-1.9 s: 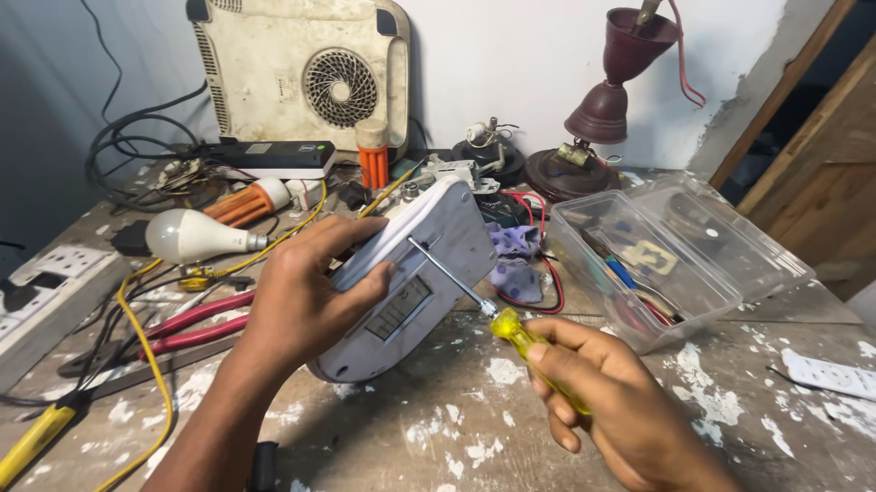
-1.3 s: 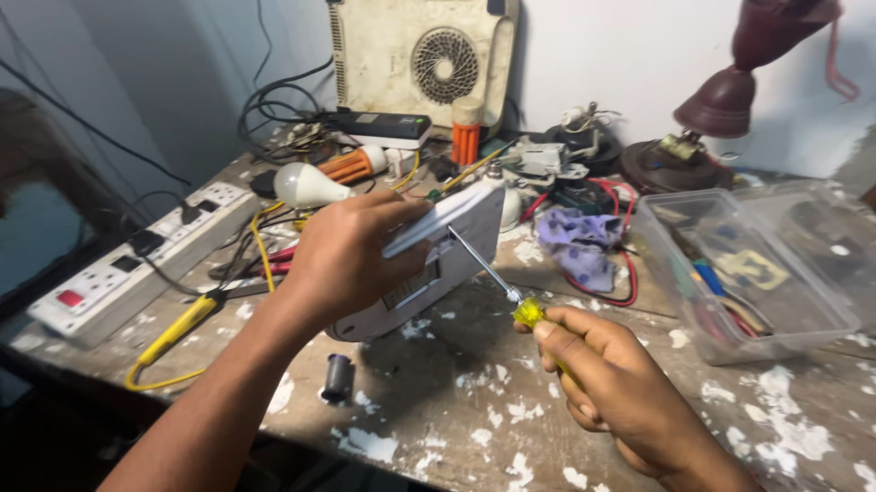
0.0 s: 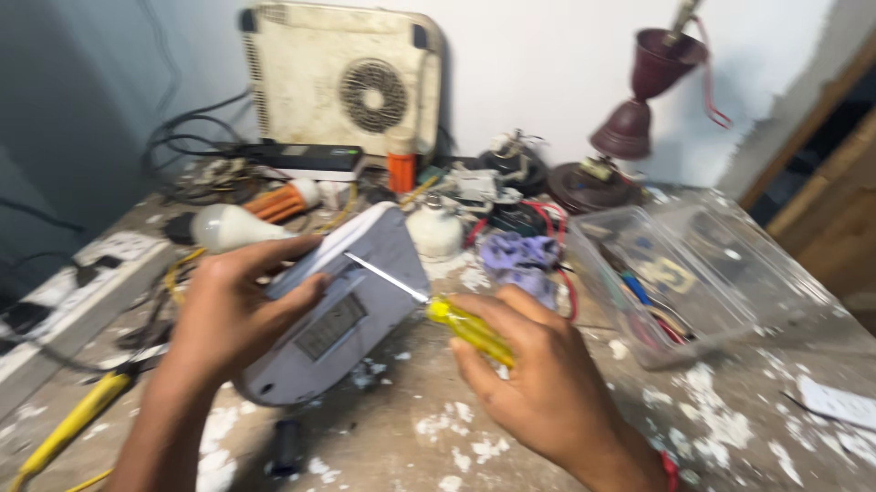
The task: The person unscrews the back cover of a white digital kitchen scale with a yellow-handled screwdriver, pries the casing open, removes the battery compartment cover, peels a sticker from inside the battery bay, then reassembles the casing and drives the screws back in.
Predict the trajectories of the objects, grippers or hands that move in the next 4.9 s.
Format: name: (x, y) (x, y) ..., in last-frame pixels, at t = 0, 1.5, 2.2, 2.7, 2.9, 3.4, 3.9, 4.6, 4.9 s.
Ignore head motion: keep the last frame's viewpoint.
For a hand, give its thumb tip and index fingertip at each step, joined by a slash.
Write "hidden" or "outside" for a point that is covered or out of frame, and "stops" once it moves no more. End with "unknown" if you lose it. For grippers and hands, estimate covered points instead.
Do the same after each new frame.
white digital kitchen scale: (335, 309) (334, 322) (333, 321) (327, 321) (327, 320) (328, 319) (357, 297) (414, 321) (411, 312)
yellow-handled screwdriver: (445, 313) (359, 252) (368, 243) (325, 249) (336, 255) (349, 261) (475, 255) (506, 338) (537, 351)
left hand: (320, 282)/(313, 241) (296, 297)/(303, 262) (292, 299)/(295, 262) (292, 300)/(294, 262) (290, 300)/(293, 262) (289, 299)/(291, 261) (333, 288)/(331, 239) (392, 345)/(406, 310) (394, 361)/(419, 322)
right hand: (459, 348)/(458, 301) (396, 262)/(419, 196) (388, 248)/(418, 204) (356, 265)/(384, 202) (364, 263)/(394, 208) (377, 267)/(398, 242) (521, 264)/(507, 256) (541, 364)/(542, 330) (572, 381)/(573, 346)

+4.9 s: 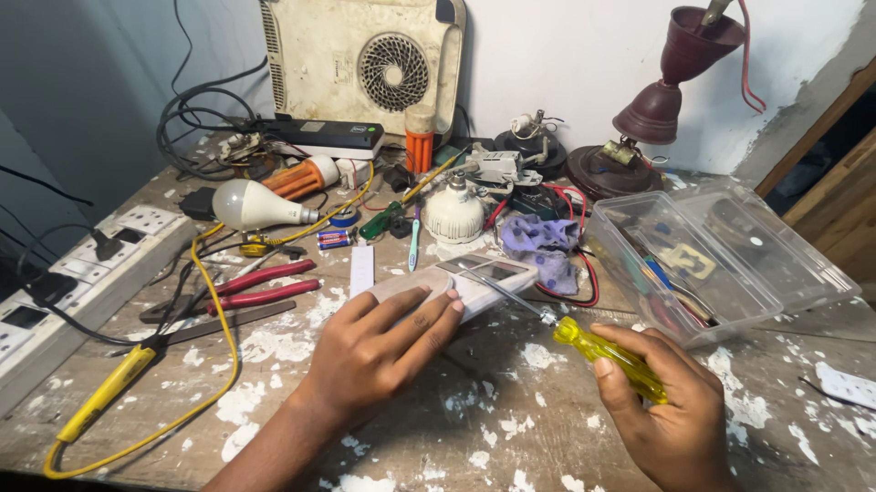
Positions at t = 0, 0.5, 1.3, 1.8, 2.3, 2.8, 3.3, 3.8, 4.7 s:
white digital kitchen scale: (445, 291) (397, 237) (355, 277) (347, 295) (358, 293) (368, 287) (345, 290) stops
yellow-handled screwdriver: (572, 333) (581, 306) (476, 298) stops
small metal screw: hidden hidden hidden hidden hidden hidden (507, 302) (529, 295) (577, 281)
left hand: (425, 340)/(453, 301) (376, 255)/(361, 212) (316, 249)/(312, 235) (315, 268)/(298, 247) (351, 282)/(338, 259) (374, 297)/(363, 283) (462, 311)/(464, 298) (587, 270)/(589, 282) (561, 279)/(571, 285)
right hand: (600, 364)/(602, 330) (604, 330)/(603, 304) (492, 314)/(493, 291) (485, 312)/(486, 287) (465, 350)/(465, 341) (453, 339)/(456, 328) (523, 310)/(511, 296) (612, 275)/(607, 264) (592, 301)/(588, 285)

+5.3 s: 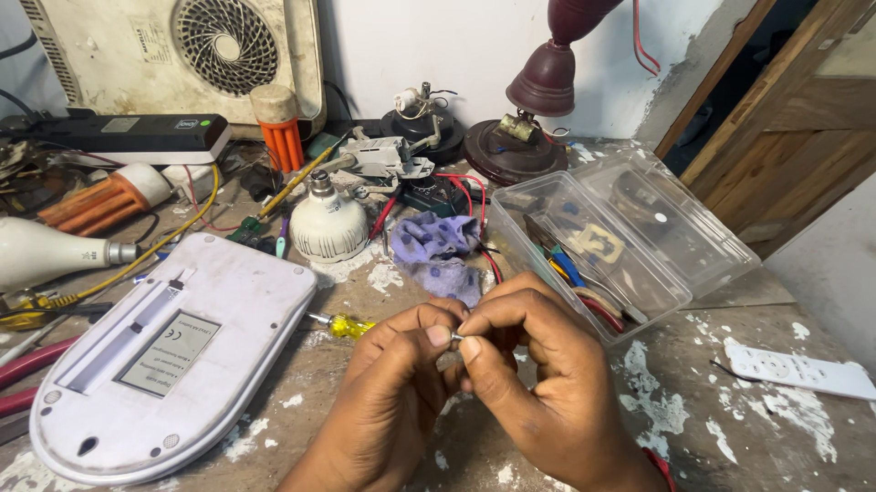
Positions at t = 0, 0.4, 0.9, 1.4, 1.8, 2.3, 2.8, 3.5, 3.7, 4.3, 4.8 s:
white digital kitchen scale: (174, 355) (174, 355) (174, 355) (174, 355) (174, 355) (174, 355) (174, 355) (224, 328) (238, 325) (252, 323) (253, 310)
small metal screw: (456, 336) (519, 341) (572, 359) (614, 373) (641, 382) (641, 382) hidden hidden hidden hidden hidden
left hand: (437, 331)/(452, 337) (473, 344)/(470, 339) (569, 405)/(562, 384) (588, 396)/(576, 374) (591, 398)/(576, 372) (590, 397)/(576, 369) (591, 397)/(573, 368) (182, 274)/(145, 258) (160, 280)/(110, 268) (154, 292)/(131, 278) (130, 287)/(115, 263)
right hand: (469, 343)/(467, 336) (531, 353)/(533, 345) (648, 384)/(651, 373) (645, 390)/(640, 369) (654, 391)/(640, 364) (664, 379)/(652, 360) (693, 354)/(677, 331) (354, 334)/(357, 308) (314, 291)/(329, 256) (314, 262)/(323, 244) (335, 250)/(342, 232)

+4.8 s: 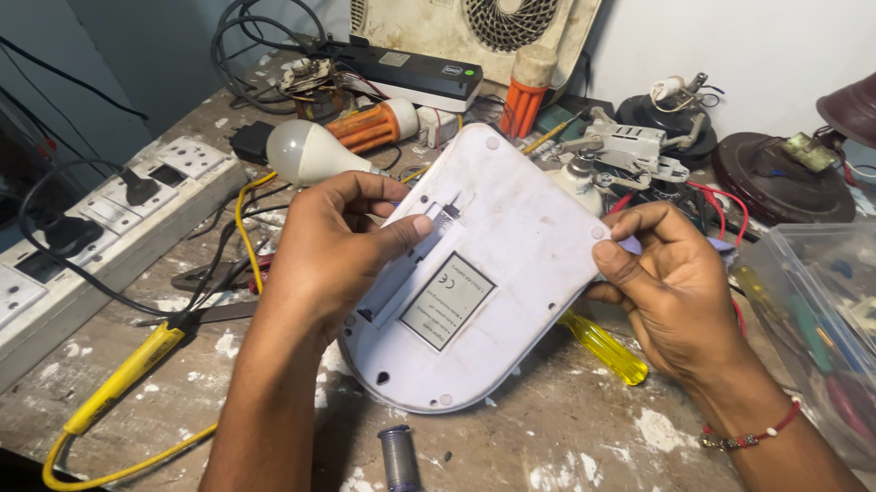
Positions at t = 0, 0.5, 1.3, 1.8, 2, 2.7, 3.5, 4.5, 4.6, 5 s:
white digital kitchen scale: (468, 271) (530, 266) (540, 264) (461, 288) (428, 296) (467, 313) (475, 291) (498, 313) (500, 317) (512, 326)
left hand: (427, 226)/(413, 199) (441, 236)/(452, 191) (458, 247)/(469, 189) (424, 219)/(435, 199) (426, 226)/(438, 212) (467, 247)/(474, 250) (456, 235)/(460, 232) (490, 269)/(482, 266) (492, 271)/(484, 267) (493, 297)/(466, 240)
right hand: (607, 248)/(618, 230) (647, 225)/(654, 209) (711, 203)/(719, 170) (684, 200)/(679, 173) (668, 195)/(655, 181) (663, 212)/(648, 212) (630, 364)/(618, 335) (628, 344)/(632, 334) (622, 348)/(625, 322) (623, 339)/(613, 307)

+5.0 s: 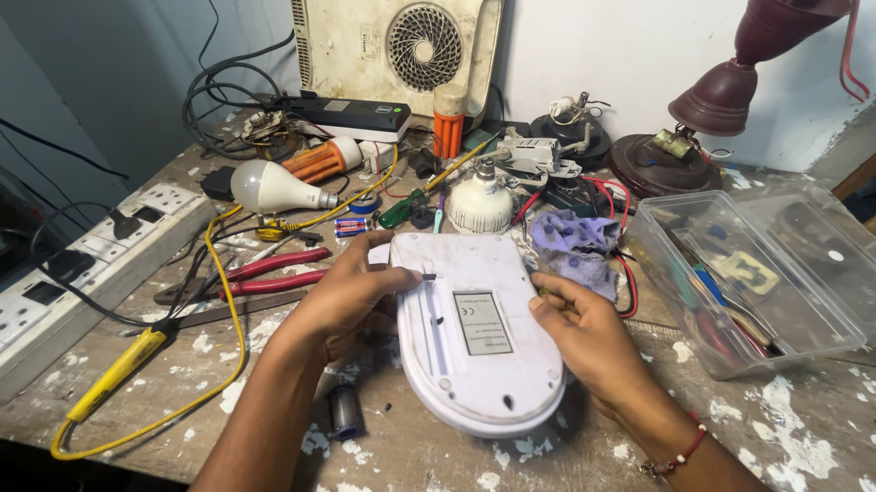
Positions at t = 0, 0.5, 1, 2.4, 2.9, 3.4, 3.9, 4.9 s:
white digital kitchen scale: (476, 329) (478, 295) (508, 339) (483, 353) (486, 353) (486, 354) (484, 349) (468, 344)
left hand: (415, 277)/(398, 241) (411, 283)/(372, 257) (408, 297)/(409, 300) (402, 314)/(385, 312) (410, 309)/(394, 307) (426, 311)/(390, 312) (570, 464)/(548, 309) (546, 415)/(559, 336)
right hand: (532, 304)/(528, 283) (569, 287)/(550, 272) (579, 293)/(565, 293) (569, 331)/(608, 355) (566, 341)/(617, 366) (578, 334)/(611, 360) (593, 356)/(594, 352) (579, 333)/(568, 319)

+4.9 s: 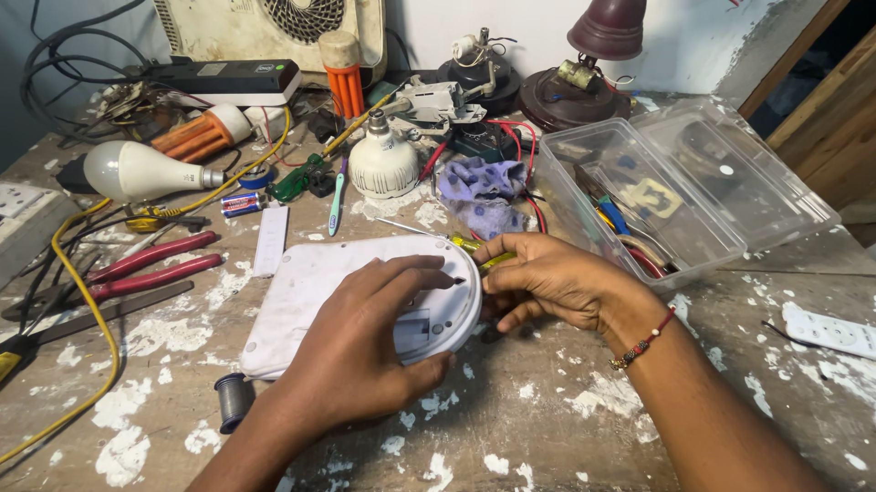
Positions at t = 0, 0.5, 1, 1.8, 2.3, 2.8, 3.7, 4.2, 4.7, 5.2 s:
white digital kitchen scale: (363, 307) (363, 305) (372, 303) (372, 306) (367, 306) (372, 301) (398, 298) (416, 304) stops
left hand: (438, 366)/(443, 285) (440, 361)/(439, 292) (451, 375)/(460, 211) (441, 358)/(462, 221) (436, 353)/(451, 234) (442, 318)/(432, 189) (274, 238)/(292, 228) (259, 226)/(287, 221) (253, 266)/(287, 225) (255, 250)/(290, 207)
right hand: (484, 280)/(477, 267) (483, 274)/(472, 262) (477, 270)/(468, 257) (478, 267)/(459, 250) (470, 272)/(455, 269) (478, 266)/(459, 264) (513, 261)/(494, 247) (535, 264)/(519, 247) stops

